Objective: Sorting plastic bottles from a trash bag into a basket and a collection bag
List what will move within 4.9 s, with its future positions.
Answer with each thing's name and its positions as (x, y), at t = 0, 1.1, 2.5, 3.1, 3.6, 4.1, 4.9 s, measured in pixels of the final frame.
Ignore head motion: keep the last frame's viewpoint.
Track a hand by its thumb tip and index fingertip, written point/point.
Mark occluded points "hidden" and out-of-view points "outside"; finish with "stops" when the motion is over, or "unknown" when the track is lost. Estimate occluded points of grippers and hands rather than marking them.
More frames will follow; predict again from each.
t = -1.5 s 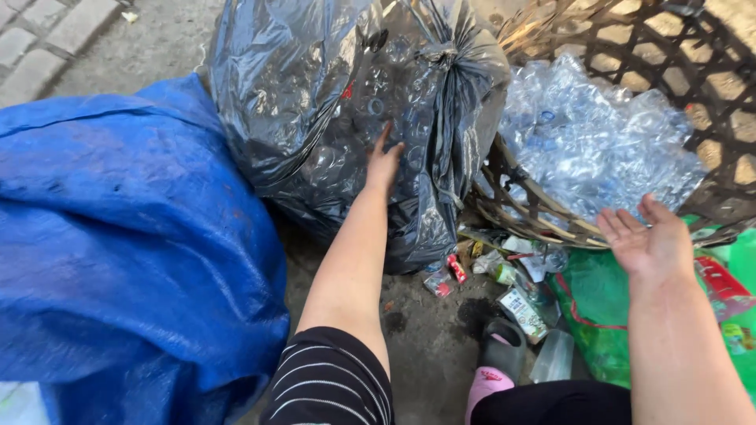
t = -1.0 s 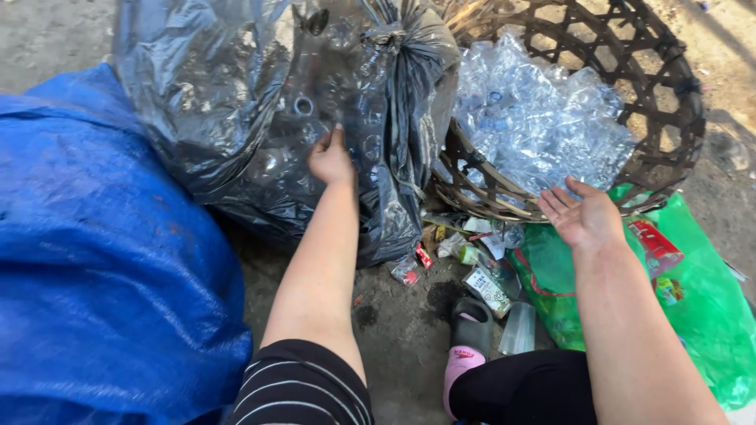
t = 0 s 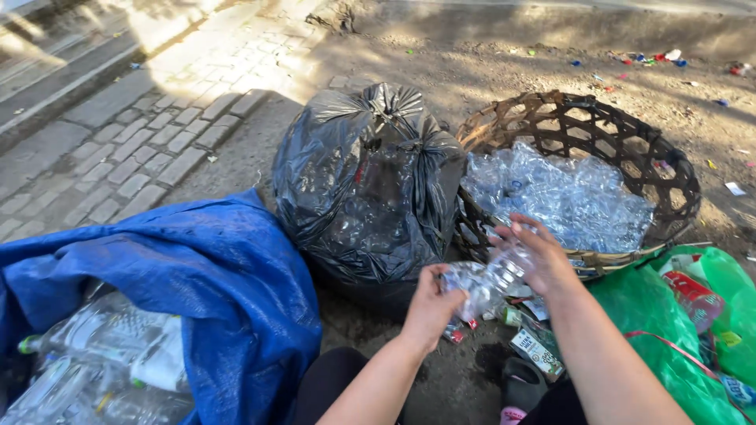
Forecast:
crumpled clear plastic bottle with blue neck: (487, 281) (459, 295) (483, 283) (452, 256) (453, 260) (459, 260) (475, 266)
left hand: (460, 298)/(448, 270) (473, 309)/(473, 299) (490, 264)/(490, 257) (454, 229)/(437, 234) (471, 234)/(450, 243) (469, 233)/(460, 235) (472, 227)/(483, 240)
right hand: (519, 229)/(516, 215) (456, 267)/(451, 264) (492, 251)/(489, 236) (456, 297)/(476, 248) (447, 296)/(467, 267) (459, 289)/(467, 271) (481, 294)/(485, 283)

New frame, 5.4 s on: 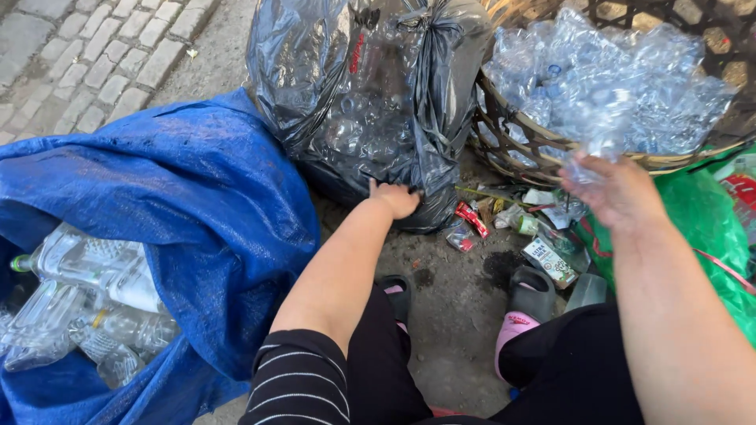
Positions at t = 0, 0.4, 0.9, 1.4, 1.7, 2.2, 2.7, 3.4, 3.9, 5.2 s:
crumpled clear plastic bottle with blue neck: (602, 135) (605, 108) (605, 108) hidden hidden hidden hidden hidden hidden hidden
clear plastic water bottle with blue neck: hidden hidden hidden hidden hidden (355, 149) (436, 152) (503, 201) (499, 216) (485, 215)
left hand: (419, 192)/(406, 193) (377, 169)/(375, 170) (379, 186)/(349, 171) (377, 171)/(339, 165) (376, 176)/(347, 174) (346, 148)/(340, 165) (399, 163)/(426, 156) (471, 206)/(520, 217) (474, 214)/(506, 227) (476, 220)/(474, 229)
right hand: (584, 159)/(584, 149) (622, 125)/(612, 121) (585, 131)/(581, 127) (580, 132)/(574, 128) (573, 144)/(568, 137) (578, 144)/(571, 139) (557, 142)/(542, 130) (610, 124)/(526, 117) (543, 167)/(520, 144) (526, 179)/(493, 160)

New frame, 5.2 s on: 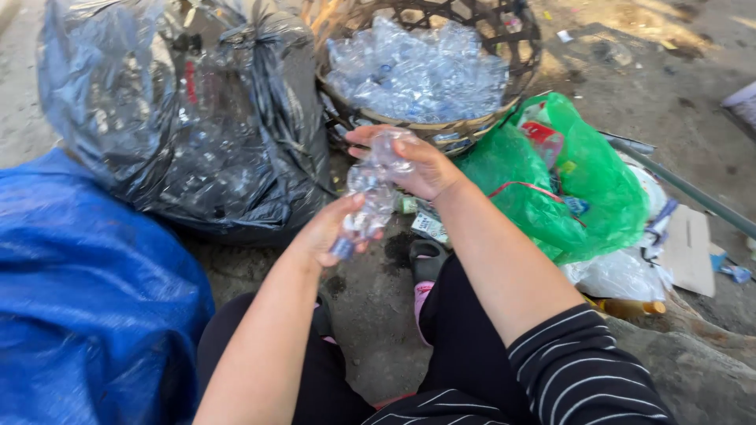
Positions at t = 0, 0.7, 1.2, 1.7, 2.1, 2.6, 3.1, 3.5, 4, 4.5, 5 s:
clear plastic water bottle with blue neck: (372, 189) (381, 186) (384, 172) (397, 175) (398, 186) (392, 192) (379, 187) (367, 193) (419, 144) hidden hidden
left hand: (366, 196)/(369, 205) (404, 217)/(390, 204) (386, 212)/(367, 191) (362, 182)/(423, 199) (369, 199)/(427, 213) (420, 217)/(413, 209) (404, 229)/(392, 220) (411, 225)/(398, 216) (300, 149)/(312, 156) (254, 163)/(205, 145) (262, 175)/(240, 153)
right hand: (396, 142)/(363, 130) (365, 168)/(376, 146) (370, 156)/(384, 151) (390, 139)/(405, 128) (443, 167)/(397, 144) (387, 168)/(376, 150) (363, 183)/(365, 168) (360, 193)/(361, 183) (448, 110)/(439, 116) (444, 105)/(451, 93) (409, 143)/(410, 129)

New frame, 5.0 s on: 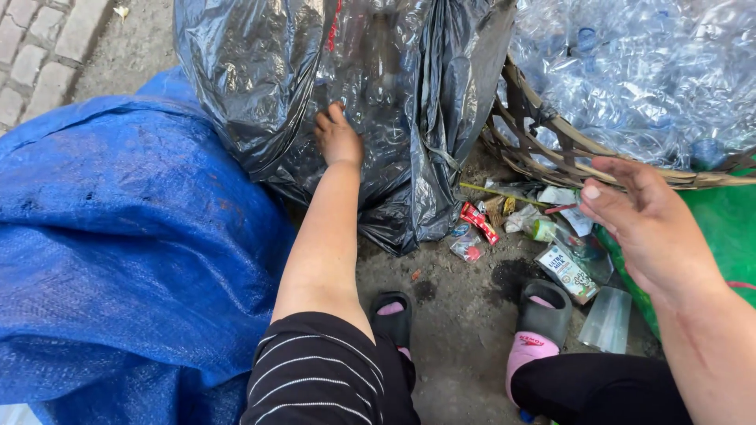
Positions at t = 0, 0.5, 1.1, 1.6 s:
clear bluish ribbed plastic bottle: hidden (346, 93) (513, 190) (571, 138)
clear rounded plastic bottle with small label: hidden hidden (488, 255) (489, 215)
left hand: (357, 139)/(341, 109) (351, 134)/(337, 117) (452, 231)/(424, 199) (444, 213)/(471, 218)
right hand: (595, 192)/(596, 165) (586, 205)/(587, 174) (599, 232)/(621, 134) (628, 161)/(635, 146)

